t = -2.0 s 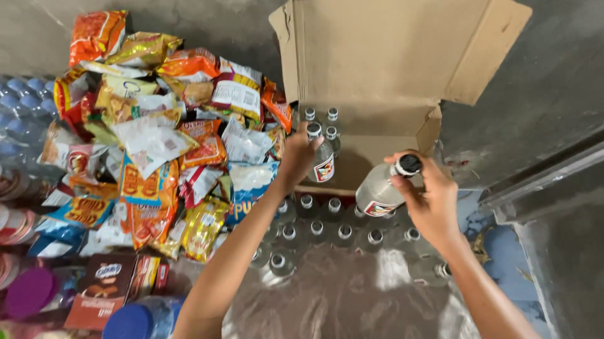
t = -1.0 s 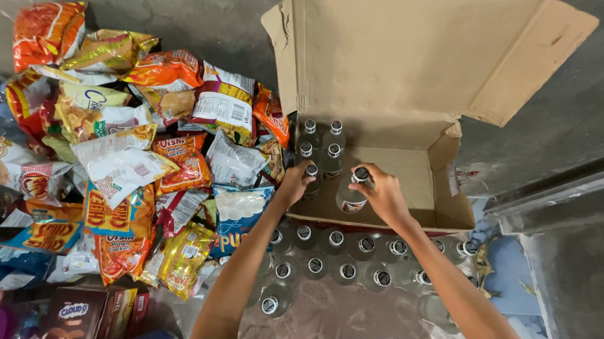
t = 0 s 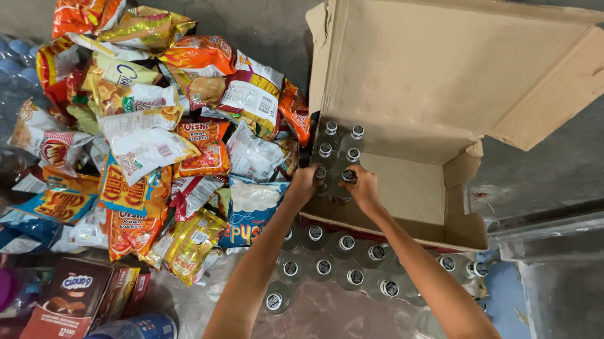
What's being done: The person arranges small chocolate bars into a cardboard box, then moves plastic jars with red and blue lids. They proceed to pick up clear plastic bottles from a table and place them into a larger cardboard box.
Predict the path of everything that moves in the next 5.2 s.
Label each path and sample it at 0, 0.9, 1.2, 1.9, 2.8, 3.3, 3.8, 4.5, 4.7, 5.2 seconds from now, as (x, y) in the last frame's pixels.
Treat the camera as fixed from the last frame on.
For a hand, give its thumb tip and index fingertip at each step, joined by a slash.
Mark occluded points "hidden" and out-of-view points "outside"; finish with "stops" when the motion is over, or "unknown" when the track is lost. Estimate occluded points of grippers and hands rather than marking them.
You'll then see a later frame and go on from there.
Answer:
clear bottle with black cap: (236, 298) (236, 298) (236, 298) (236, 298) (227, 294) (248, 325) (333, 227) (343, 208) (338, 205) (318, 206)
clear bottle with black cap: (277, 299) (277, 299) (277, 299) (277, 299) (260, 297) outside outside (412, 236) (400, 225) (379, 211)
left hand: (321, 182)/(322, 167) (315, 183)/(320, 159) (315, 207)/(318, 182) (217, 289)/(203, 274) (237, 286)/(230, 268) (244, 312)/(236, 292) (318, 207)/(314, 193) (345, 200)/(337, 191) (340, 201)/(339, 187) (327, 210)/(323, 197)
right hand: (340, 183)/(346, 172) (337, 192)/(350, 170) (335, 209)/(347, 184) (258, 314)/(257, 292) (250, 309)/(253, 291) outside outside/(399, 314) (419, 221)/(427, 205) (404, 209)/(412, 195) (380, 200)/(387, 187)

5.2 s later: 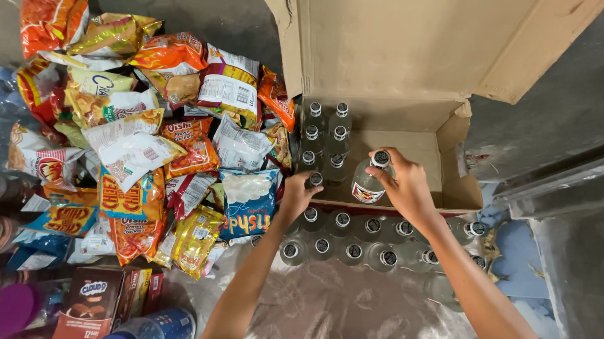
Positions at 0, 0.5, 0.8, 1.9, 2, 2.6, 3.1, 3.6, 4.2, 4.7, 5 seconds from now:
clear bottle with black cap: (371, 180) (366, 183) (356, 183) (339, 188) (339, 188) (338, 184) (340, 195) stops
clear bottle with black cap: (351, 254) (351, 254) (351, 254) (351, 254) (351, 254) (351, 254) (351, 254) (350, 255) (342, 304) (363, 285) (395, 212)
left hand: (323, 188)/(318, 175) (319, 191)/(315, 172) (322, 195)/(308, 171) (324, 196)/(306, 172) (323, 196)/(306, 172) (324, 196)/(313, 171) (326, 273)/(328, 258) (335, 296)/(335, 288) (351, 322)/(341, 284) (352, 289)/(344, 259) (376, 231)/(366, 206)
right hand: (369, 168)/(375, 155) (362, 175)/(371, 161) (350, 182)/(358, 167) (337, 193)/(337, 179) (338, 193)/(337, 181) (339, 189)/(340, 171) (345, 248)/(346, 230) (345, 250)/(352, 238) (339, 304)/(343, 287) (374, 302)/(379, 279) (414, 203)/(423, 181)

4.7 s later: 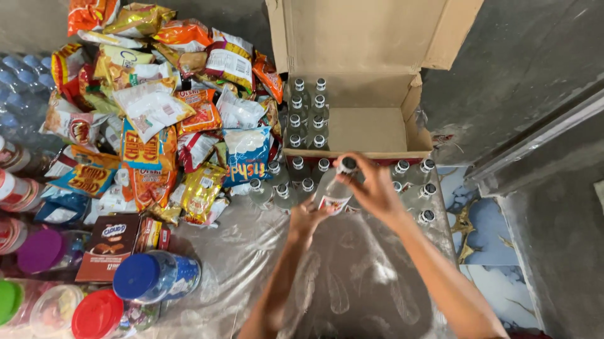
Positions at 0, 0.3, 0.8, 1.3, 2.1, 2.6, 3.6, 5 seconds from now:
clear bottle with black cap: (335, 188) (356, 131) (354, 114) (349, 111) (348, 101) (343, 98) stops
clear bottle with black cap: (284, 198) (284, 198) (284, 198) (284, 198) (284, 198) (284, 198) (278, 199) (282, 242)
clear bottle with black cap: (307, 190) (307, 190) (307, 190) (307, 190) hidden hidden (305, 194) (322, 240)
left hand: (330, 208)/(324, 191) (347, 158)/(339, 145) (351, 138)/(345, 132) (360, 144)/(350, 133) (358, 140)/(350, 133) (357, 136)/(357, 129) (282, 197)/(274, 181) (293, 245)/(277, 234)
right hand: (337, 176)/(340, 160) (364, 109)/(369, 94) (354, 89)/(361, 81) (348, 93)/(355, 85) (345, 90)/(351, 80) (342, 98)/(353, 78) (306, 198)/(307, 181) (318, 244)/(321, 230)

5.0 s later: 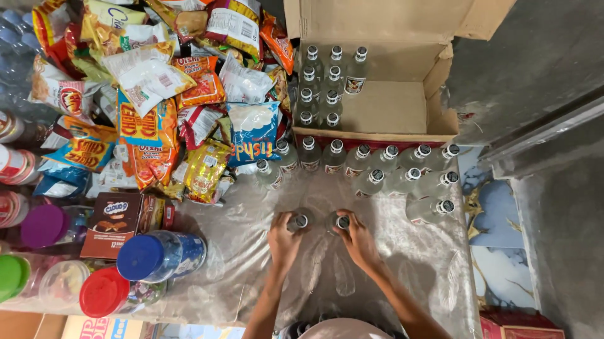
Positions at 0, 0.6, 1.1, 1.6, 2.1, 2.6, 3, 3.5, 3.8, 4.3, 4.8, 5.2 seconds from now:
clear bottle with black cap: (299, 222) (303, 220) (357, 166) (381, 98) (369, 91) (366, 90) (368, 88) stops
clear bottle with black cap: (340, 223) (346, 228) (420, 232) (427, 131) (398, 116) (396, 112) (386, 112) (374, 113) (370, 114) (370, 117) (369, 116) (368, 122)
left hand: (311, 226)/(295, 215) (311, 221)/(302, 207) (359, 151)/(349, 148) (397, 87)/(390, 77) (379, 83)/(373, 73) (373, 85)/(370, 74) (372, 85)/(369, 71) (356, 92)/(365, 79) (356, 110)/(367, 90) (360, 113)/(374, 97) stops
right hand: (336, 227)/(340, 213) (344, 233)/(345, 216) (435, 221)/(437, 204) (442, 113)/(453, 96) (403, 94)/(413, 83) (398, 94)/(407, 84) (386, 95)/(396, 85) (373, 98)/(384, 93) (372, 102)/(375, 92) (373, 109)/(375, 96) (372, 107)/(375, 95) (366, 114)/(377, 94)

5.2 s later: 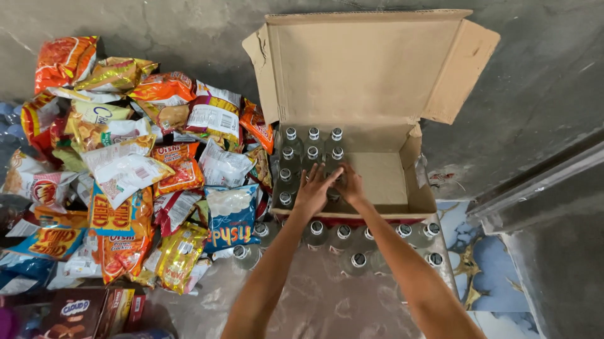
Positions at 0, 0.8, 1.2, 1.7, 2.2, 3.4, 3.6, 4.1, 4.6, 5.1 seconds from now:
clear bottle with black cap: (334, 188) (327, 174) stops
clear bottle with black cap: (245, 256) (245, 256) (234, 247) (236, 251) (230, 271) (306, 229) (333, 204) (341, 187) (331, 188) (327, 195)
clear bottle with black cap: (264, 234) (264, 234) (254, 225) (257, 229) (258, 253) (359, 274) (392, 248) (394, 194) (376, 175) (371, 177)
left hand: (323, 186)/(339, 169) (240, 252)/(226, 239) (242, 244)/(224, 236) (238, 248)/(224, 238) (233, 269)/(221, 259) (303, 211)/(292, 195) (333, 183)/(325, 167) (345, 175)/(339, 163) (335, 187)/(330, 173) (330, 196)/(331, 190)
right hand: (331, 183)/(339, 163) (281, 252)/(280, 235) (262, 230)/(257, 208) (253, 232)/(253, 219) (260, 259)/(254, 247) (369, 264)/(369, 246) (403, 231)/(408, 213) (398, 176)/(406, 163) (374, 160)/(381, 150) (370, 164)/(376, 154)

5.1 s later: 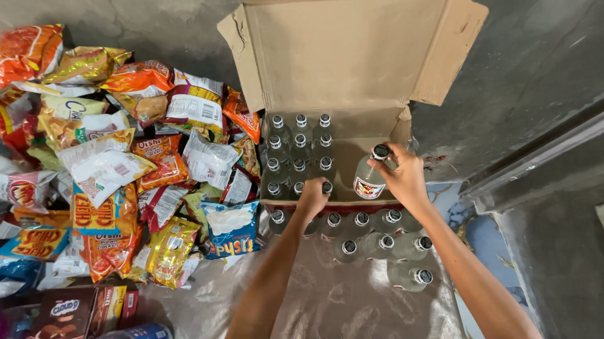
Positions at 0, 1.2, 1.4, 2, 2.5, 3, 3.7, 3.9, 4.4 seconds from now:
clear bottle with black cap: (372, 174) (346, 133) (345, 130) (345, 132) stops
clear bottle with black cap: (346, 250) (346, 250) (346, 250) (346, 250) (346, 250) (348, 244) (349, 262) (350, 270) (357, 274)
clear bottle with black cap: (331, 226) (331, 226) (331, 226) (331, 226) (331, 226) (331, 226) (336, 217) (335, 217) (338, 242)
left hand: (329, 191)/(329, 185) (345, 173)/(329, 151) (345, 170)/(329, 149) (344, 167)/(329, 147) (339, 198)/(337, 177) (339, 223)/(335, 205) (342, 219)/(332, 201) (343, 216)/(333, 204) (348, 242)/(337, 227)
right hand: (370, 160)/(377, 150) (342, 124)/(349, 117) (342, 121)/(349, 113) (341, 129)/(350, 111) (355, 189)/(367, 163) (339, 253)/(355, 231) (345, 265)/(350, 252) (347, 274)/(352, 261) (355, 278)/(359, 263)

